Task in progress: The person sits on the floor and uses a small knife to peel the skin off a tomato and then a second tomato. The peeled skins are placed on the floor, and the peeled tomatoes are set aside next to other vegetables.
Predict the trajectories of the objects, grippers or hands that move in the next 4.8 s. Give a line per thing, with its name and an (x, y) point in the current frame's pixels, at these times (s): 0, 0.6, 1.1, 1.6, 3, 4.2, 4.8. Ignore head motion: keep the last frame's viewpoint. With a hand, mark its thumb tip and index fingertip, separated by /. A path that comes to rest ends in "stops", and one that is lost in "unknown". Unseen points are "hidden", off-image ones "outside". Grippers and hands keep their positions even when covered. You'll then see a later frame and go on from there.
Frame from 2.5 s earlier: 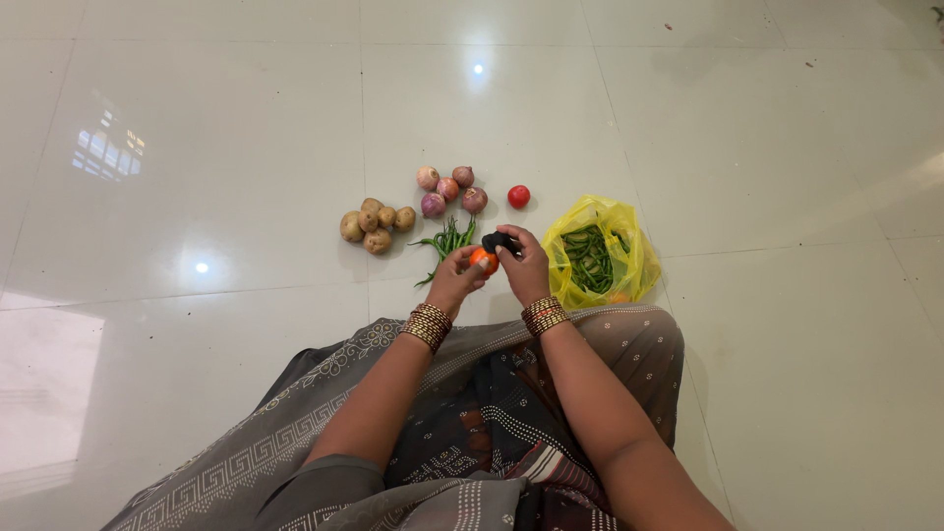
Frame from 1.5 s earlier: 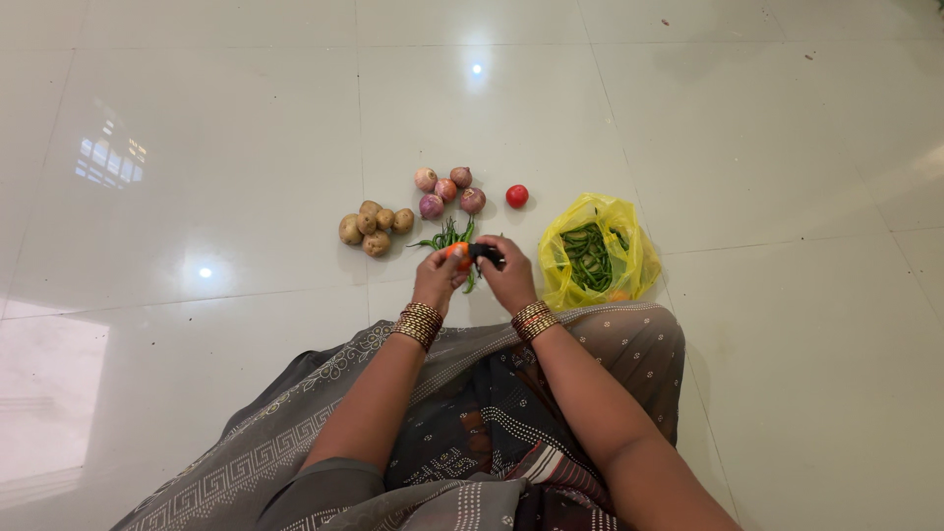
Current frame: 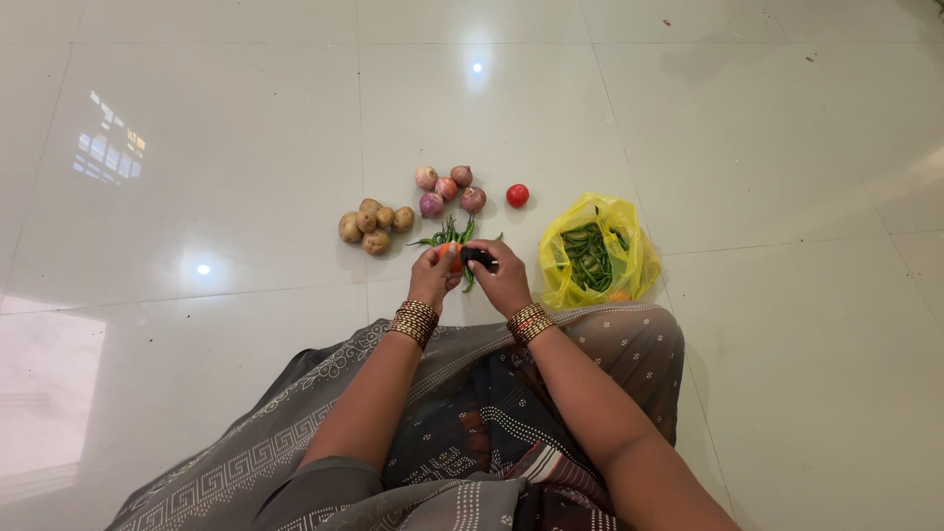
orange-red tomato: (451, 260) (460, 258) (478, 261) (457, 252) (457, 254) (462, 260) (471, 267)
small black cloth: (478, 257) (488, 252) (499, 244) (483, 254) stops
left hand: (453, 245)/(456, 248) (460, 248)/(464, 247) (475, 257)/(479, 251) (459, 249)/(458, 244) (457, 252)/(459, 246) (458, 252)/(461, 244) (466, 256)/(469, 249)
right hand: (472, 264)/(472, 243) (479, 256)/(481, 238) (493, 248)/(494, 232) (475, 258)/(477, 240) stops

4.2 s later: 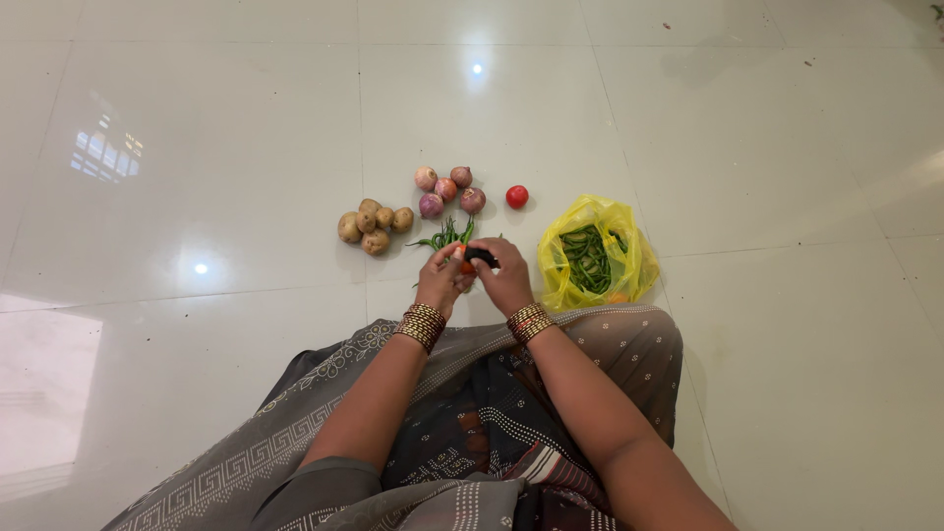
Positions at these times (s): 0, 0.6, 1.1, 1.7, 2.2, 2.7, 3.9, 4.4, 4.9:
left hand: (459, 251)/(462, 243) (466, 255)/(469, 249) (471, 256)/(469, 247) (460, 251)/(464, 251) (450, 249)/(453, 251) (473, 257)/(475, 253) (449, 250)/(463, 252) (436, 248)/(454, 246) (469, 254)/(476, 256)

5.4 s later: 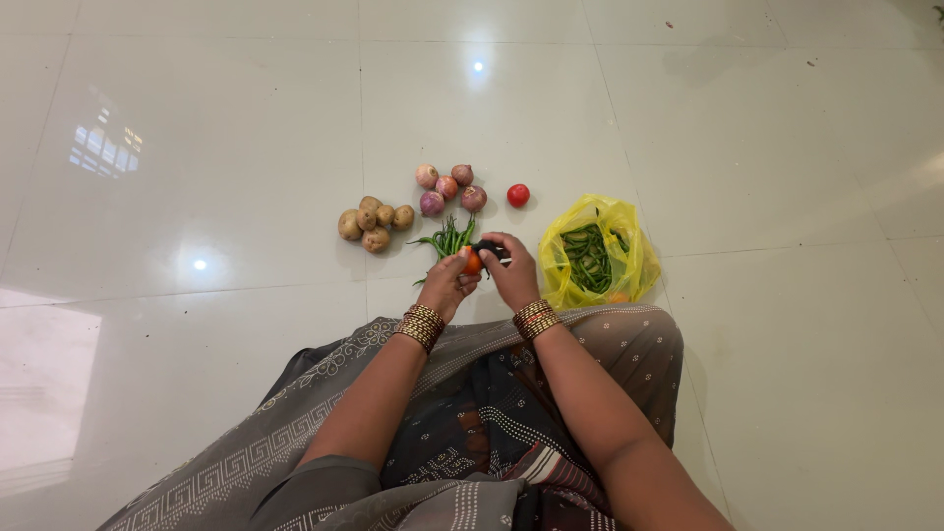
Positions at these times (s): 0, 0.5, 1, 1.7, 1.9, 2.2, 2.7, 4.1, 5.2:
orange-red tomato: (470, 261) (458, 256) (466, 262) (468, 268) (456, 266) (476, 266) (455, 262) (507, 250) (586, 261)
small black cloth: (491, 249) (478, 255) (490, 253) (488, 252) (476, 258) (496, 249) (479, 257) (525, 241) hidden
left hand: (462, 251)/(471, 257) (448, 250)/(457, 248) (457, 253)/(464, 253) (462, 256)/(466, 259) (451, 250)/(455, 255) (470, 256)/(473, 258) (455, 251)/(454, 255) (454, 265)/(446, 264) (524, 359)/(514, 344)
right hand: (482, 254)/(485, 238) (471, 261)/(474, 244) (481, 255)/(485, 239) (481, 255)/(482, 241) (470, 263)/(472, 246) (486, 252)/(489, 238) (470, 261)/(473, 245) (514, 239)/(514, 233) (602, 249)/(603, 249)

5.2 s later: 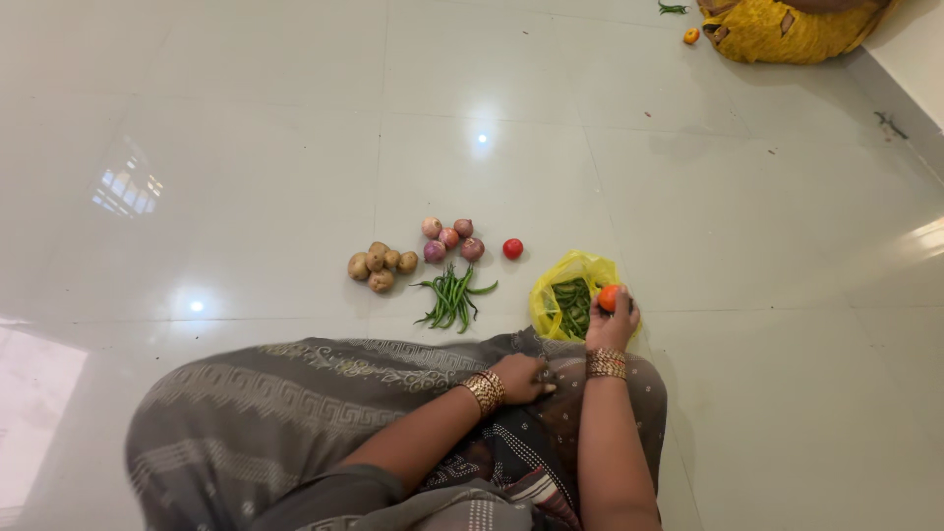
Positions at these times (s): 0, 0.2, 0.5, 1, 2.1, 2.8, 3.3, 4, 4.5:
orange-red tomato: (609, 298) (606, 308) (613, 301) (723, 325) (779, 311) (765, 300) (772, 294) (766, 302) (742, 295)
small black cloth: hidden hidden hidden hidden (756, 290) (743, 281) (749, 275) (746, 285) (723, 281)
left hand: (551, 387)/(541, 374) (523, 377)/(512, 377) (495, 347)/(487, 349) (497, 363)/(481, 348) (483, 348)/(471, 352) (493, 401)/(515, 379) (484, 421)/(485, 414) (481, 411)/(485, 407) (493, 374)/(488, 382)
right hand: (625, 287)/(625, 288) (623, 298)/(618, 297) (628, 295)/(629, 295) (749, 322)/(742, 315) (832, 316)/(775, 299) (818, 304)/(765, 285) (817, 301)/(768, 287) (816, 301)/(771, 290) (781, 289)/(749, 279)

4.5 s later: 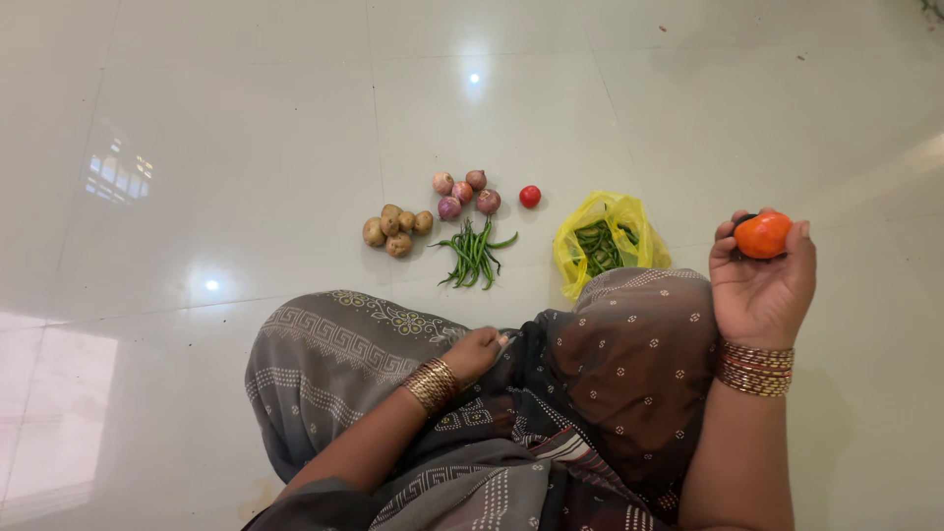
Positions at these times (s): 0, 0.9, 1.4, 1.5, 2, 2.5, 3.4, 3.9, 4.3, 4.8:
orange-red tomato: (764, 235) (501, 233) (461, 259) (460, 259) (449, 257) (446, 259) (451, 260) (441, 253) (452, 262) (442, 259)
small black cloth: (743, 221) (503, 249) (477, 249) (475, 247) (458, 244) (462, 252) (466, 252) (456, 249) (472, 253) (461, 258)
left hand: (503, 340)/(497, 348) (505, 342)/(492, 338) (455, 251)/(462, 266) (454, 249)/(461, 264) (441, 244)/(452, 250) (436, 251)/(446, 250) (446, 252)/(454, 248) (433, 251)/(444, 245) (452, 256)/(457, 254) (442, 255)/(445, 246)
right hand: (809, 224)/(771, 217) (508, 216)/(512, 219) (463, 249)/(476, 237) (467, 245)/(471, 233) (457, 247)/(453, 229) (459, 257)/(458, 239) (462, 255)/(462, 239) (460, 260)/(459, 242) (474, 254)/(468, 243) (456, 265)/(458, 244)

